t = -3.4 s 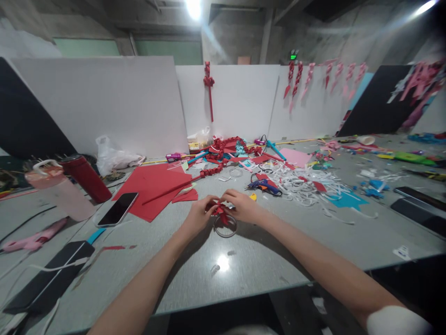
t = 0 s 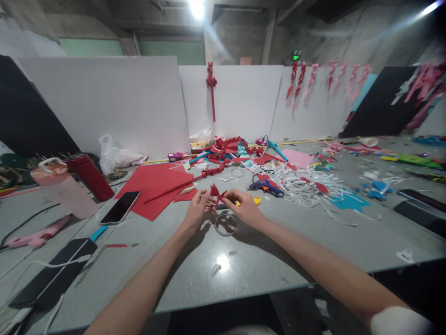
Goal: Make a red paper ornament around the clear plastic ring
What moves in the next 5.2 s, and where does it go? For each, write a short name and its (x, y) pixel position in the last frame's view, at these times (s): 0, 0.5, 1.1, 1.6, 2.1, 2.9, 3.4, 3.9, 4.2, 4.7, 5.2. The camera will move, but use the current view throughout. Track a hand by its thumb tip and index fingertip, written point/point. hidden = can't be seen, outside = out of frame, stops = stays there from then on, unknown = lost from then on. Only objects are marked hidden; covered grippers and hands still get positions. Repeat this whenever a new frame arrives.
small folded red paper ornament: (217, 195) (219, 200) (219, 207) (223, 203) stops
left hand: (211, 192)/(211, 195) (215, 198)/(216, 199) (221, 200)/(220, 202) (223, 210)/(221, 195) (226, 204)/(222, 203) (221, 203)/(218, 201) (218, 202)/(214, 200) (216, 203)/(216, 201) stops

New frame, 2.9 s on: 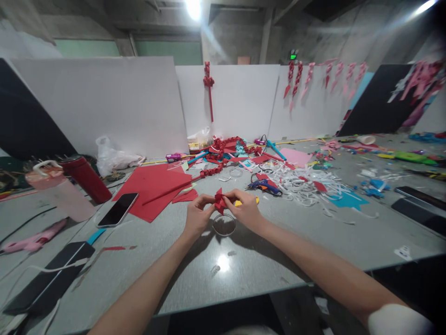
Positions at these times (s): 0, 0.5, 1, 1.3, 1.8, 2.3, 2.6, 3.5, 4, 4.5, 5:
right hand: (224, 198)/(223, 199) (225, 203)/(221, 203) (226, 205)/(222, 203) (224, 202)/(220, 199) (226, 202)/(220, 198) (225, 200)/(221, 198) (224, 200)/(223, 202) (224, 206)/(222, 208) (227, 203)/(221, 201) (224, 206)/(220, 208) (223, 205)/(218, 202)

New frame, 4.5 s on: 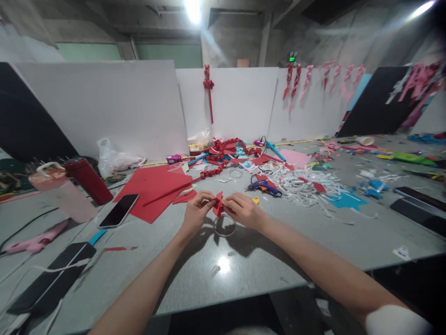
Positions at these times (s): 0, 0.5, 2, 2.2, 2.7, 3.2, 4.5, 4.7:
small folded red paper ornament: (218, 205) (218, 209) (215, 213) (215, 213) (220, 206) stops
left hand: (217, 200)/(215, 202) (217, 202)/(215, 203) (223, 205)/(222, 210) (223, 205)/(221, 207) (221, 205)/(222, 200) (218, 203)/(220, 199) (217, 208)/(216, 197) (218, 208)/(216, 198)
right hand: (224, 207)/(220, 208) (224, 206)/(218, 203) (219, 216)/(218, 216) (219, 216)/(215, 216) (222, 204)/(220, 199) (221, 206)/(220, 206) (219, 210)/(216, 203) (219, 210)/(217, 203)

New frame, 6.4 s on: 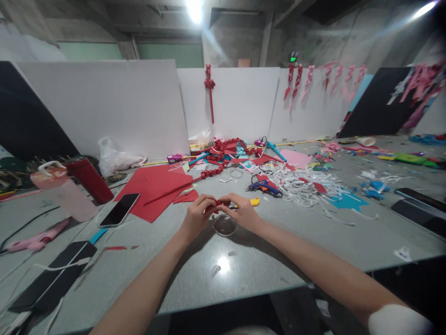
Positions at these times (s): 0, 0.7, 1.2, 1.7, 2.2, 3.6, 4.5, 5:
small folded red paper ornament: (219, 205) (220, 204) (222, 214) (220, 213) (222, 213) (221, 215) (220, 213) (220, 204)
left hand: (217, 206)/(218, 207) (216, 210)/(220, 211) (223, 211)/(221, 212) (221, 207)/(217, 208) (224, 208)/(221, 210) (223, 206)/(220, 207) (222, 207)/(218, 206) (227, 211)/(223, 199)
right hand: (218, 208)/(218, 203) (219, 213)/(220, 206) (225, 209)/(222, 209) (222, 207)/(221, 206) (222, 206)/(223, 208) (222, 205)/(221, 204) (222, 206)/(221, 206) (228, 197)/(227, 199)

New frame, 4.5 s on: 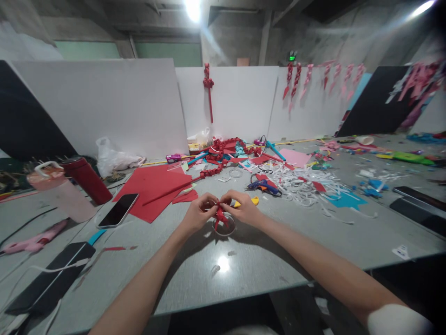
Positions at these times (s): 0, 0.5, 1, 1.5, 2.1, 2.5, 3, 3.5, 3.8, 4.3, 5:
small folded red paper ornament: (220, 213) (219, 203) (218, 204) (217, 202) (217, 202) (216, 201) (215, 202) (222, 211) (224, 215) (218, 212) (221, 212)
left hand: (222, 206)/(218, 206) (226, 210)/(222, 199) (224, 210)/(220, 199) (224, 209)/(218, 195) (225, 205)/(217, 197) (224, 204)/(217, 198) (221, 202)/(214, 196) (216, 198)/(218, 198) (220, 206)/(220, 207) stops
right hand: (221, 205)/(220, 206) (227, 197)/(227, 199) (225, 198)/(221, 195) (225, 196)/(223, 198) (225, 197)/(223, 198) (225, 198)/(223, 198) (226, 197)/(223, 197) (224, 204)/(220, 204) (223, 206)/(219, 207) (223, 212)/(217, 214) (221, 207)/(218, 204)

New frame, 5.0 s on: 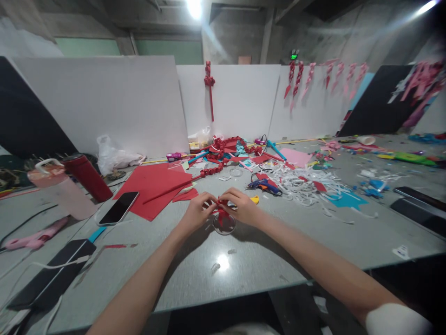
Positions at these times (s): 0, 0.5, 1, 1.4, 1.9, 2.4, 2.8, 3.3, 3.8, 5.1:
small folded red paper ornament: (222, 210) (220, 213) (219, 213) (219, 205) (217, 201) (217, 201) (216, 201) (216, 200) stops
left hand: (219, 204)/(219, 205) (219, 204)/(218, 206) (220, 206)/(219, 208) (221, 204)/(217, 199) (223, 205)/(216, 196) (223, 205)/(216, 196) (220, 209)/(216, 196) (222, 206)/(214, 194) (214, 206)/(222, 202) (211, 199)/(211, 193)

